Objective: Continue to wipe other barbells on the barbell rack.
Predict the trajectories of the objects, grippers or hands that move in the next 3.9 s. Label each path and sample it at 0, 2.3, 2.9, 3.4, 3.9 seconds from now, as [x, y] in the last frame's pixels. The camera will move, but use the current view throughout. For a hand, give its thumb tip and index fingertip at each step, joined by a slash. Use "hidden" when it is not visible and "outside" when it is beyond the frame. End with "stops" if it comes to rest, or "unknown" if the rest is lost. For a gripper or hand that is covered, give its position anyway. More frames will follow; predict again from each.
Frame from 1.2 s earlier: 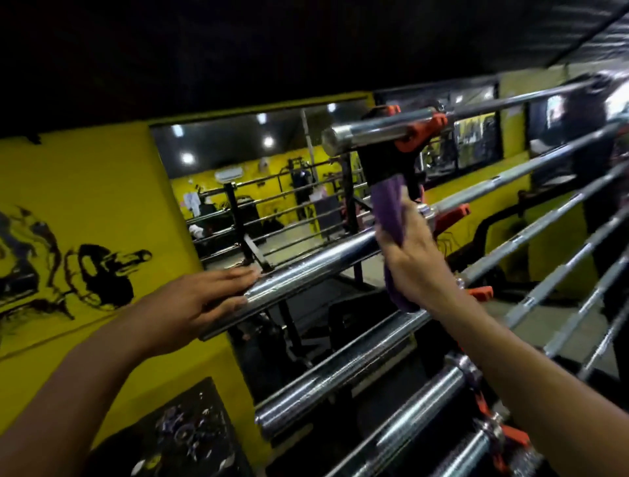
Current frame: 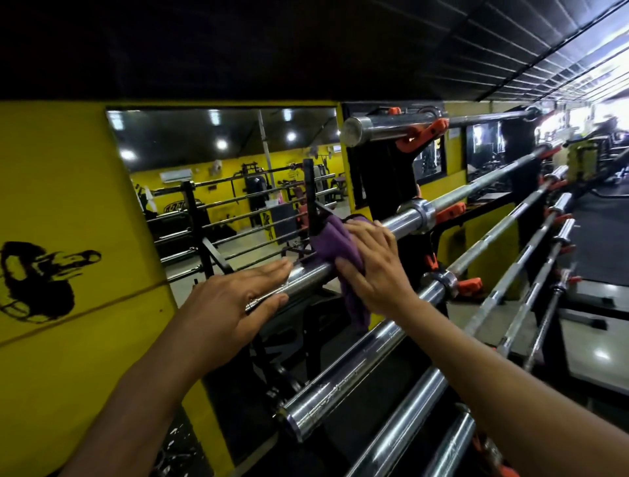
purple cleaning cloth: [341, 258] [377, 272] [355, 265] [306, 316] [401, 299]
left hand: [286, 298]/[297, 261] [287, 288]/[288, 259] [280, 290]/[278, 266] [283, 288]/[282, 266] [256, 273]/[274, 258]
right hand: [336, 257]/[334, 237] [400, 245]/[383, 244] [388, 249]/[353, 248] [363, 260]/[322, 271] [428, 269]/[406, 262]

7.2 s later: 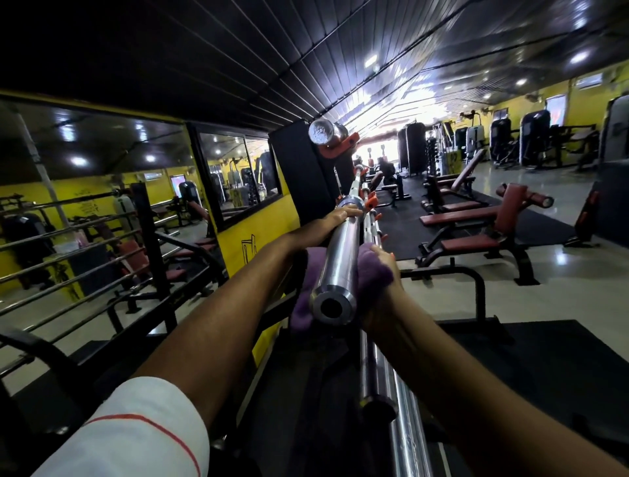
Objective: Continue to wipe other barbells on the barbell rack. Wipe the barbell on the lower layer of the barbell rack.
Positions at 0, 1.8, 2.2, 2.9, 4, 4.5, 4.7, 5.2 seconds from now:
purple cleaning cloth: hidden [483, 323] outside outside outside outside [577, 266] [498, 236]
left hand: [348, 214]/[362, 218] [371, 285]/[365, 287] [523, 330]/[513, 320] outside outside [621, 302]/[590, 296] [585, 279]/[566, 274] [499, 233]/[495, 239]

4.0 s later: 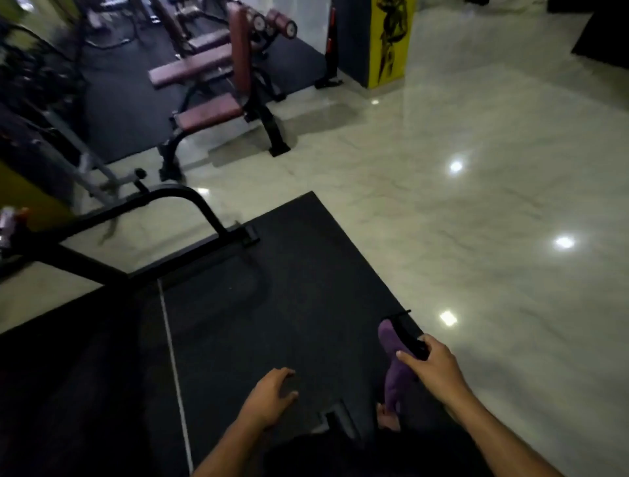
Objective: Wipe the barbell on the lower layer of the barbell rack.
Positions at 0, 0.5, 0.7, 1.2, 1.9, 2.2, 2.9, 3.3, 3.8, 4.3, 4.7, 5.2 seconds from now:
purple cleaning cloth: [396, 360] [272, 247] [212, 230] [98, 189] outside outside outside outside outside outside outside outside
left hand: [297, 390]/[293, 369] [251, 294]/[231, 277] [216, 258]/[202, 246] [95, 185]/[98, 194] outside outside outside outside outside outside outside outside
right hand: [396, 359]/[410, 358] [271, 229]/[276, 229] [211, 202]/[217, 205] [140, 197]/[129, 184] outside outside outside outside outside outside outside outside

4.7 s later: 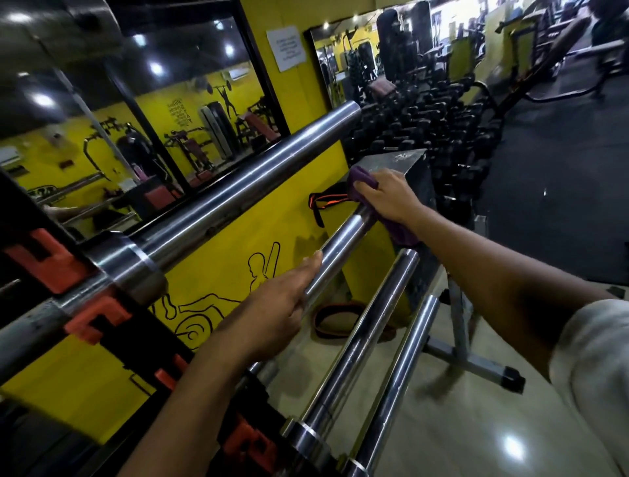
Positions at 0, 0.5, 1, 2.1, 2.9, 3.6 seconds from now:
purple cleaning cloth: [374, 197] [342, 264] [350, 240] [309, 319] [294, 304] [358, 406]
left hand: [304, 289]/[321, 241] [250, 374]/[259, 317] [254, 369]/[259, 315] [240, 402]/[242, 343] [237, 399]/[240, 342] [261, 392]/[259, 338]
right hand: [358, 182]/[371, 199] [304, 239]/[330, 248] [315, 230]/[334, 236] [236, 304]/[269, 306] [233, 315]/[257, 318] [350, 356]/[329, 355]

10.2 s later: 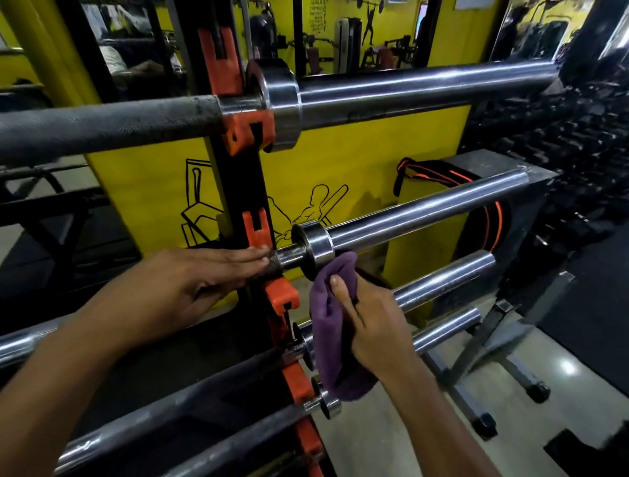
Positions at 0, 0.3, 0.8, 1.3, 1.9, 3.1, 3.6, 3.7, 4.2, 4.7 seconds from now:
purple cleaning cloth: [334, 325] [351, 234] [327, 240] [317, 258] [345, 311] [338, 337] [286, 348] [293, 361] [232, 435] outside
left hand: [237, 286]/[268, 258] [222, 294]/[264, 258] [216, 296]/[251, 257] [224, 287]/[254, 255] [221, 289]/[250, 261] [221, 287]/[254, 255] [219, 287]/[249, 260] [219, 286]/[249, 259] outside/[152, 372] outside/[57, 453]
right hand: [338, 280]/[339, 306] [347, 241]/[360, 210] [286, 220]/[303, 225] [287, 212]/[310, 217] [357, 294]/[343, 275] [306, 278]/[314, 301] [291, 297]/[293, 291] [289, 302]/[292, 296] [255, 403]/[241, 380] outside

